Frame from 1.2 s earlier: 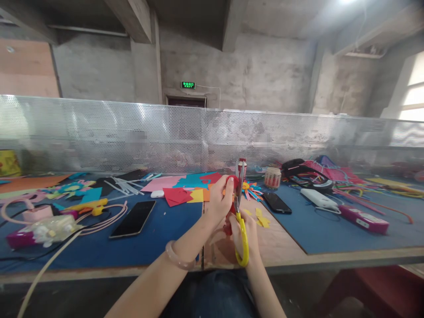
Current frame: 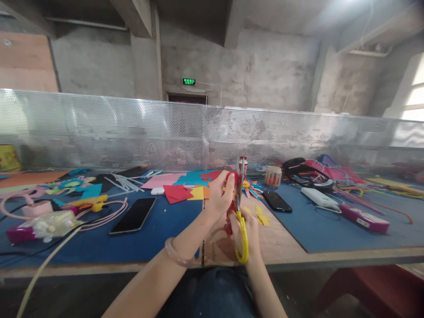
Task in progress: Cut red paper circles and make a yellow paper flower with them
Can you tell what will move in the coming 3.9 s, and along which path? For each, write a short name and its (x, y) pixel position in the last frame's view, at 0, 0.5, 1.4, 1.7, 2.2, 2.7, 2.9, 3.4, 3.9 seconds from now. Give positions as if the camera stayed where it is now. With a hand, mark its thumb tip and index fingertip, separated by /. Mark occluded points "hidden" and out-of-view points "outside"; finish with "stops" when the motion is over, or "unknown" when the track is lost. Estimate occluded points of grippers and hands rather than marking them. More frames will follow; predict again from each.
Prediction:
red paper circle: (233, 178) (232, 177) (231, 177) (231, 176) (228, 169) (230, 168) (230, 167) (240, 170) (236, 168)
left hand: (232, 175)/(233, 186) (232, 174)/(232, 186) (233, 174)/(232, 184) (233, 174)/(232, 185) (232, 170)/(225, 171) (235, 169)/(237, 165) (232, 167)/(229, 163) (237, 167)/(240, 162) (236, 170)/(231, 163)

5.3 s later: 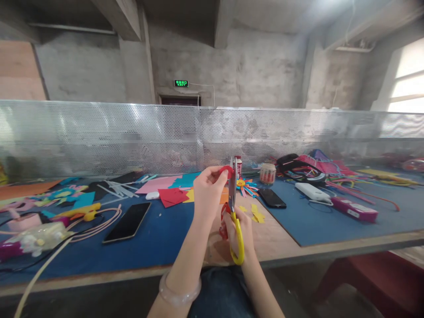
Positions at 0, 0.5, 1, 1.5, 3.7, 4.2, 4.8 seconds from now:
left hand: (228, 172)/(227, 170) (228, 172)/(226, 171) (229, 172)/(228, 170) (227, 172)/(226, 170) (223, 163)/(220, 155) (225, 165)/(223, 158) (224, 166)/(222, 159)

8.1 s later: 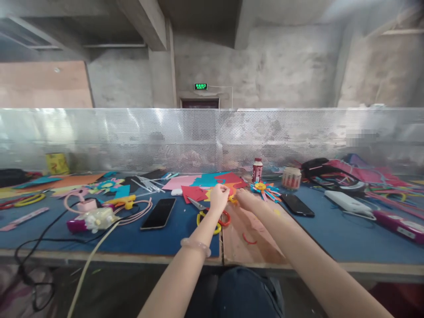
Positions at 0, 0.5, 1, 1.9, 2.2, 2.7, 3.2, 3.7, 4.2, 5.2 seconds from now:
red paper circle: (225, 189) (236, 203) hidden hidden hidden hidden hidden (245, 216) (240, 219) (241, 219)
yellow paper flower: (233, 197) (242, 193) (236, 204) (238, 207) (238, 207) (237, 207) (245, 211) (249, 215) (241, 218) (240, 221)
left hand: (229, 189)/(228, 189) (233, 200)/(235, 200) (234, 207)/(234, 204) (229, 203)/(234, 204) (233, 205)/(234, 206) (233, 207)/(233, 207) (244, 222)/(245, 209) (242, 226)/(243, 208) (239, 219)/(234, 210) (237, 220)/(234, 215)
right hand: (234, 202)/(235, 201) (246, 194)/(241, 191) (246, 218)/(239, 208) (248, 224)/(241, 210) (247, 225)/(238, 211) (251, 224)/(243, 211) (252, 215)/(243, 210) (249, 219)/(246, 218) (249, 218)/(244, 220) (249, 220)/(247, 213)

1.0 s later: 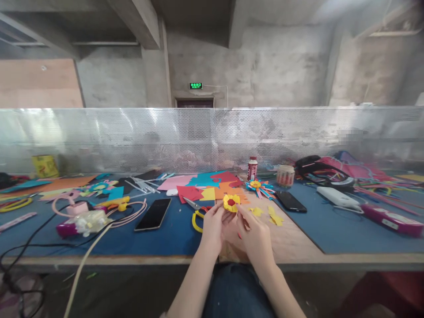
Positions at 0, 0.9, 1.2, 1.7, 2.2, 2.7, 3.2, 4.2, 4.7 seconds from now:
yellow paper flower: (231, 202) (232, 205) (232, 206) (232, 206) (240, 210) (243, 214) (235, 216) (234, 220) (233, 222)
left hand: (229, 206)/(230, 202) (224, 202)/(229, 203) (228, 204)/(230, 205) (229, 205)/(228, 206) (239, 220)/(239, 207) (236, 224)/(237, 206) (234, 217)/(229, 209) (232, 218)/(230, 213) (232, 222)/(229, 214)
right hand: (241, 216)/(234, 207) (243, 222)/(236, 209) (242, 223)/(234, 210) (246, 222)/(239, 209) (247, 213)/(238, 209) (244, 217)/(241, 217) (244, 216)/(238, 218) (243, 218)/(242, 211) (243, 217)/(242, 216)

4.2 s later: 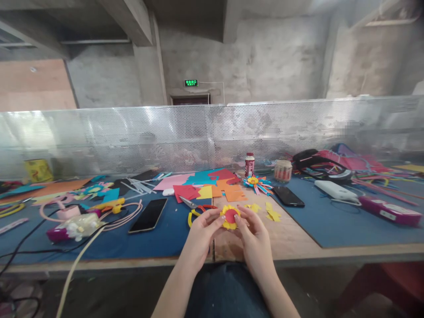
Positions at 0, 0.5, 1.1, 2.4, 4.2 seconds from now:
red paper circle: (231, 216) (232, 215) (228, 216) (169, 209) (177, 234)
yellow hot glue gun: (112, 205) (112, 205) (112, 205) (112, 205) (173, 162)
teal paper strip: (111, 194) (111, 194) (111, 194) (111, 194) (182, 189)
left hand: (226, 216)/(224, 211) (227, 220)/(224, 212) (224, 217)/(221, 210) (170, 204)/(170, 206) (175, 259)/(181, 230)
right hand: (238, 216)/(237, 208) (238, 215)/(237, 214) (236, 214)/(235, 219) (195, 217)/(201, 212) (178, 173)/(174, 168)

